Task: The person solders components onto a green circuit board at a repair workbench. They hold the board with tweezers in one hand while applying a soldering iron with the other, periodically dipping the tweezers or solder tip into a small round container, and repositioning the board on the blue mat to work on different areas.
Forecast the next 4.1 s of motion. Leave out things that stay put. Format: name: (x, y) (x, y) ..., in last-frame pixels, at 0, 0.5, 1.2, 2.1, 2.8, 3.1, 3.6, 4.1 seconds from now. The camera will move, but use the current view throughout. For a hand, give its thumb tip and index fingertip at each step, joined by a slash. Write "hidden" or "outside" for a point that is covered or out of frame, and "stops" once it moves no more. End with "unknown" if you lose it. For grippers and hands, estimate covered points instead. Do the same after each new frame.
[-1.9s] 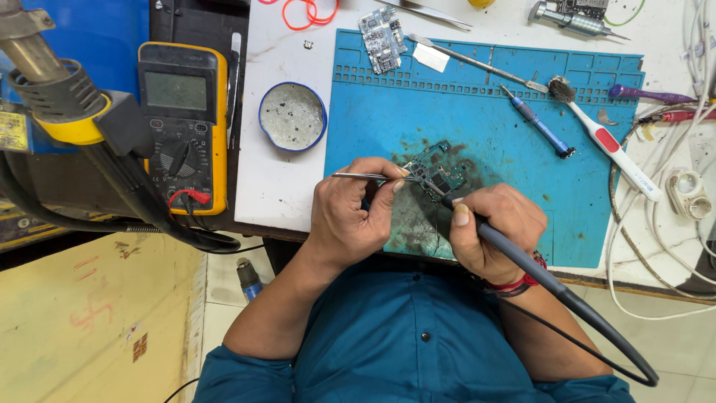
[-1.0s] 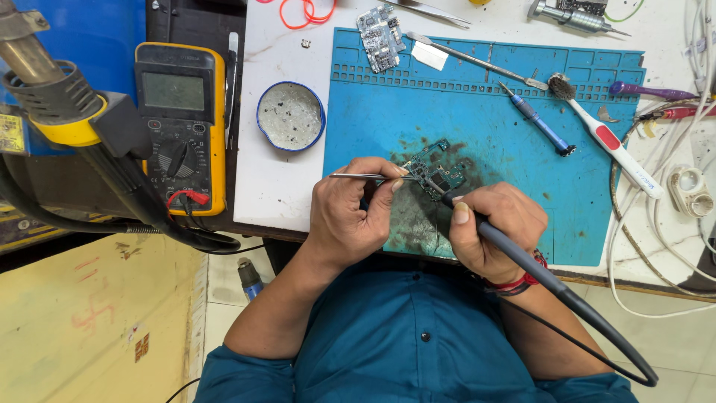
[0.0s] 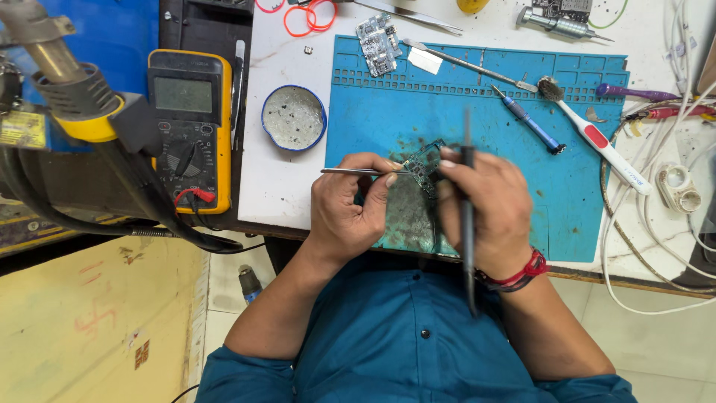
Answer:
black soldering iron: (468, 201) (450, 191) (462, 195) (501, 216) (492, 215) stops
metal tweezers: (364, 171) (249, 158) (247, 148) (372, 166) stops
left hand: (391, 172)/(388, 165) (280, 146)/(260, 137) (273, 135)/(261, 131) (399, 164)/(397, 156) stops
right hand: (448, 184)/(447, 164) (420, 185)/(438, 154) (430, 187)/(450, 162) (480, 193)/(485, 195) (465, 190)/(470, 194) stops

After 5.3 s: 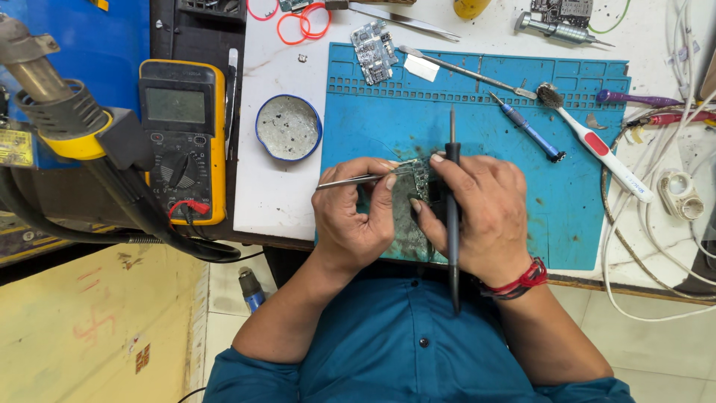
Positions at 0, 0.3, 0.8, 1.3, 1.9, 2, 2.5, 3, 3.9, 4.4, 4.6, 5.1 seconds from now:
black soldering iron: (453, 199) (487, 210) (491, 229) (484, 226) stops
left hand: (390, 175)/(383, 166) (395, 178)/(392, 173) stops
right hand: (418, 204)/(435, 158) (466, 194)/(490, 173) (468, 209)/(476, 208) (457, 203)/(465, 204) stops

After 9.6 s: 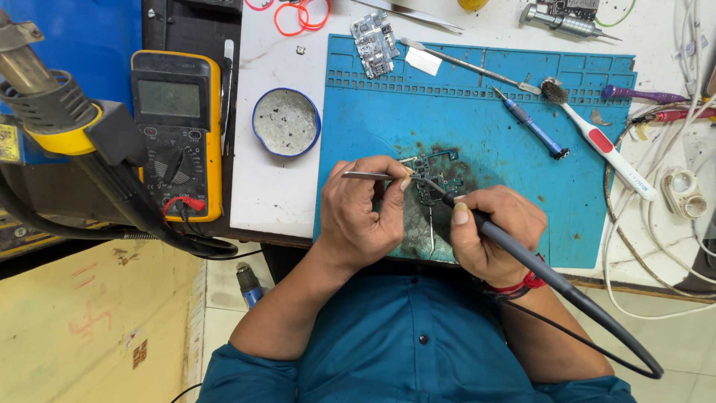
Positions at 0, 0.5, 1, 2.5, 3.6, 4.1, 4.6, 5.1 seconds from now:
black soldering iron: (484, 226) (483, 227) (483, 227) (481, 227) hidden hidden (460, 197) (489, 225)
metal tweezers: (376, 176) (374, 175) (374, 175) (373, 175) (361, 170) (366, 166) (365, 170) (355, 167)
left hand: (405, 177)/(401, 174) (402, 174)/(397, 172) (403, 175)/(398, 174) (401, 175)/(397, 173) (390, 169)/(383, 162) (391, 162)/(385, 152) (393, 168)/(386, 159) (385, 168)/(378, 161)
right hand: (460, 202)/(465, 204) (458, 203)/(466, 206) (459, 203)/(465, 206) (458, 203)/(464, 205) outside outside (423, 197)/(452, 162) (455, 211)/(469, 187)

